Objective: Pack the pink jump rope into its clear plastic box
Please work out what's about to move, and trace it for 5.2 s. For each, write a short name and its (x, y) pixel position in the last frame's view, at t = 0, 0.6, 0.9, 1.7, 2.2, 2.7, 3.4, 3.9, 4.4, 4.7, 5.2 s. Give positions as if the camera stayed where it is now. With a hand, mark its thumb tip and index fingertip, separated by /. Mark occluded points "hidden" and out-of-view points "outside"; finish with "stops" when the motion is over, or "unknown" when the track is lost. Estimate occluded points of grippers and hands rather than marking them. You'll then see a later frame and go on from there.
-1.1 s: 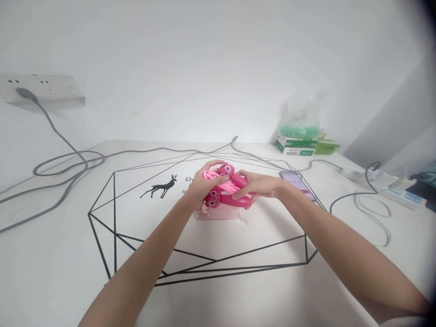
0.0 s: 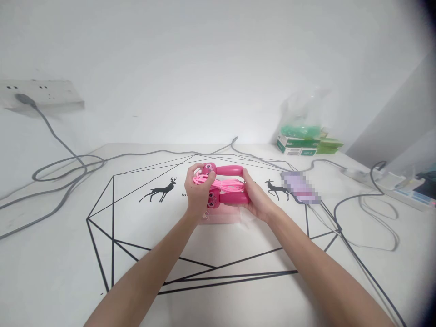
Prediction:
pink jump rope: (222, 185) (228, 188) (232, 189) (253, 190) (266, 190) (270, 191) (271, 188) (260, 195) (255, 202) (250, 202) (248, 202)
left hand: (215, 172)/(206, 167) (221, 178)/(212, 172) (228, 181)/(219, 173) (257, 210)/(242, 174) (248, 204)/(242, 186) (242, 212)/(249, 187) (239, 202)/(245, 186) (249, 209)/(248, 190) stops
right hand: (243, 167)/(227, 175) (241, 174)/(247, 169) (248, 175)/(252, 171) (264, 177)/(268, 177) (278, 178)/(285, 177) (284, 180)/(290, 179) (285, 177)/(292, 176) (271, 184)/(276, 183) (267, 187)/(265, 187) (261, 189)/(255, 187) (250, 209)/(245, 192)

